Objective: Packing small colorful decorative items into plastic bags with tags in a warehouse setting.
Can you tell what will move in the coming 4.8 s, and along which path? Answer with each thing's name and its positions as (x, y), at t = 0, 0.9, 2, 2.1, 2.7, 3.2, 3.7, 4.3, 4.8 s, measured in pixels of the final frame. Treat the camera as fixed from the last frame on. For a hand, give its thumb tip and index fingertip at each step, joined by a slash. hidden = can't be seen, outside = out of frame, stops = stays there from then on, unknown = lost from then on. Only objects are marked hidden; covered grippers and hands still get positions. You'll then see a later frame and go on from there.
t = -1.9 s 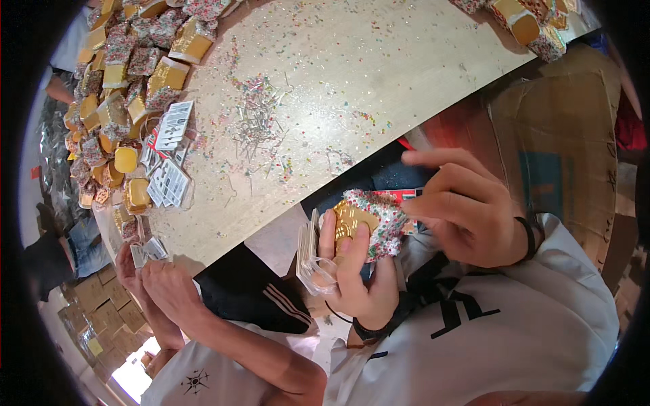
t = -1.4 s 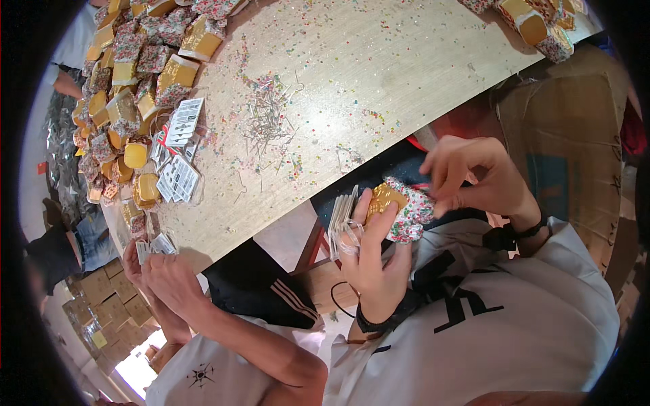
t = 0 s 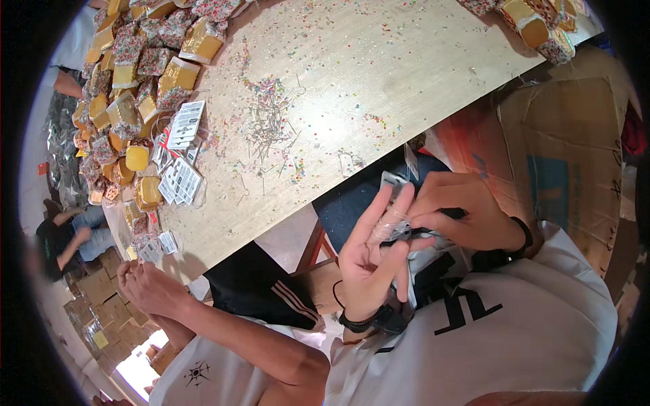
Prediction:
bunch of red and white hang tags: (394, 203) (400, 212) (346, 214) (346, 215) (343, 216) (346, 215) (354, 212) (368, 212) (369, 206)
left hand: (397, 238)/(381, 187) (385, 259)/(380, 207) (333, 247)/(352, 242) (334, 246)/(351, 244) (335, 247)/(346, 250) (330, 240)/(346, 247) (347, 247)/(360, 256) (366, 245)/(374, 257) (367, 237)/(366, 225)
right hand: (420, 223)/(414, 216) (452, 213)/(447, 221) (366, 183)/(339, 150) (361, 180)/(335, 157) (368, 180)/(358, 172) (369, 192)/(355, 180) (394, 208)/(384, 201) (405, 234)/(404, 236) (400, 220)/(405, 223)

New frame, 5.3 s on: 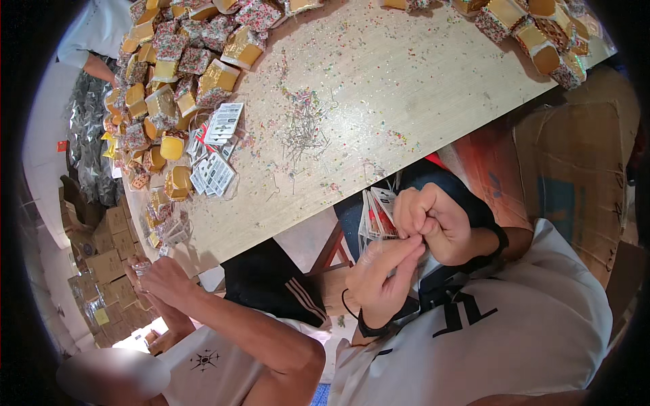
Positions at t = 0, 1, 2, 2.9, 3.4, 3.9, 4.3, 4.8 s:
bunch of red and white hang tags: (378, 216) (387, 211) (422, 197) (458, 188) (421, 191) (391, 194) (372, 196) (363, 202)
gold house ornament with sprinkle roof: (538, 49) (538, 49) (538, 49) (506, 48) (415, 119) (394, 186) (401, 226) (404, 228)
single red and white hang tag: hidden hidden hidden (478, 129) (464, 148) (447, 170) (431, 190) (424, 192)
left hand: (414, 245)/(410, 235) (399, 241)/(402, 219) (399, 220)/(405, 229) (432, 263)/(425, 258) (399, 189)/(377, 165) (412, 216)/(376, 184) (429, 236)/(370, 219) (418, 235)/(377, 200)
right hand: (423, 227)/(418, 225) (435, 228)/(428, 233) (432, 233)/(427, 223) (492, 87)/(496, 74) (420, 184)/(423, 169) (444, 206)/(441, 201) (447, 224)/(450, 222) (445, 254)/(446, 237)

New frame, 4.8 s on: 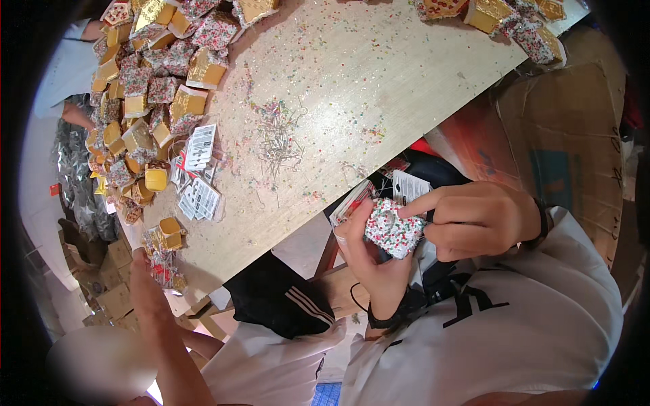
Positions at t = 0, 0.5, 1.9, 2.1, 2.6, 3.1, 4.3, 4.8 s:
bunch of red and white hang tags: (350, 204) (353, 205) (400, 198) (386, 196) (380, 196) (390, 195) (404, 207) (399, 217)
gold house ornament with sprinkle roof: (394, 227) (398, 229) (411, 235) (405, 230) (400, 230) (410, 229) (415, 260) (490, 214)
single red and white hang tag: (410, 187) (412, 190) hidden (427, 183) (418, 179) hidden hidden hidden
left hand: (413, 228)/(364, 201) (411, 230)/(369, 204) (423, 251)/(401, 207) (410, 245)/(390, 205) (397, 244)/(380, 204) (414, 239)/(387, 203) (412, 274)/(413, 230) (410, 282)/(386, 241)
right hand: (442, 247)/(439, 231) (445, 244)/(445, 228) (454, 235)/(452, 223) (451, 226)/(449, 217) (441, 217)/(438, 210) (449, 235)/(449, 223) (446, 274)/(429, 253) (506, 236)/(480, 209)

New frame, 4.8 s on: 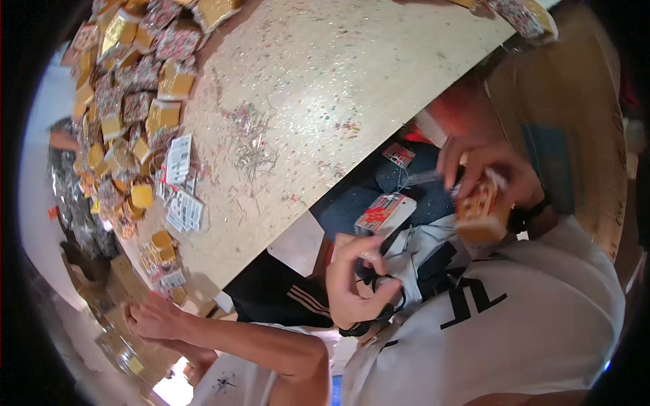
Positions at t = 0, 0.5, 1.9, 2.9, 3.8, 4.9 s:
bunch of red and white hang tags: (385, 214) (365, 205) (353, 206) (360, 238) (353, 229) (340, 223)
left hand: (402, 281)/(374, 240) (377, 261)/(327, 222) (366, 237)/(336, 225) (375, 271)/(347, 275) (376, 258)/(349, 267) (374, 246)/(342, 260)
right hand: (500, 229)/(471, 200) (415, 244)/(402, 211) (385, 234)/(378, 232) (330, 194)/(300, 185) (360, 192)/(342, 192) (369, 202)/(380, 193)

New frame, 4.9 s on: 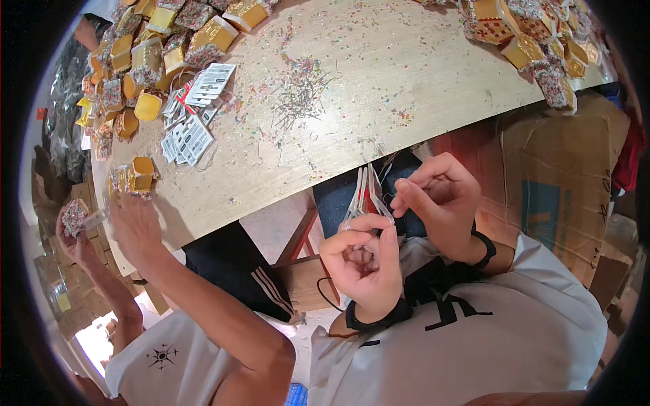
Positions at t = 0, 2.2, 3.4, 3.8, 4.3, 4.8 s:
bunch of red and white hang tags: (367, 198) (422, 207) (463, 131) (414, 139) (402, 165) (428, 182)
gold house ornament with sprinkle roof: (489, 20) (489, 20) (469, 30) (375, 66) (357, 131) (388, 166)
single red and white hang tag: hidden hidden (485, 103) (439, 115) hidden hidden
left hand: (391, 231)/(358, 236) (465, 266)/(464, 246) (414, 153)/(430, 136) (390, 142)/(321, 111) (382, 152)/(328, 133) (391, 197)/(356, 183)
right hand: (402, 185)/(414, 180) (460, 255)/(459, 254) (501, 64)/(507, 55) (441, 72)/(436, 65) (423, 153)/(416, 145) (444, 190)/(450, 181)

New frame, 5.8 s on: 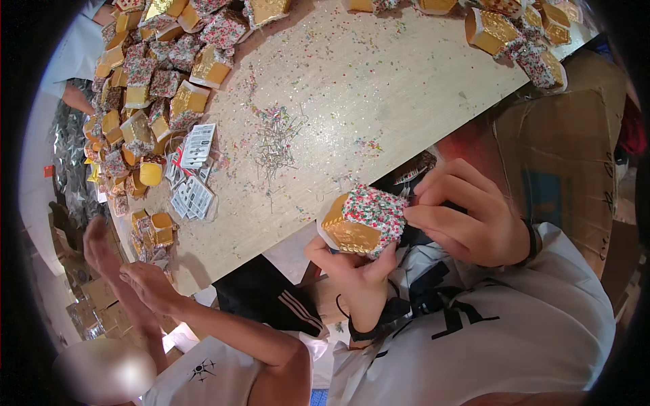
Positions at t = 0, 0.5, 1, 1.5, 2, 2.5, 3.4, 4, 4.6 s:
bunch of red and white hang tags: hidden hidden (413, 226) (402, 216) (360, 271) (356, 317) (340, 245) (356, 265) (347, 245)
gold house ornament with sprinkle roof: (363, 221) (391, 226) (486, 201) hidden hidden hidden hidden hidden hidden
left hand: (382, 235)/(327, 223) (411, 250)/(346, 220) (413, 277)/(381, 249) (401, 252)/(370, 244) (383, 311)/(320, 302) (322, 327)/(289, 318) (360, 276)/(340, 280) (334, 290)/(315, 281) (366, 273)/(360, 270)
right hand: (425, 218)/(425, 211) (439, 249)/(452, 221) (520, 211)/(509, 171) (417, 258)/(413, 242) (401, 326)/(393, 315) (383, 314)/(360, 317) (364, 289)/(355, 287) (379, 273)/(372, 255) (351, 221)/(334, 201)

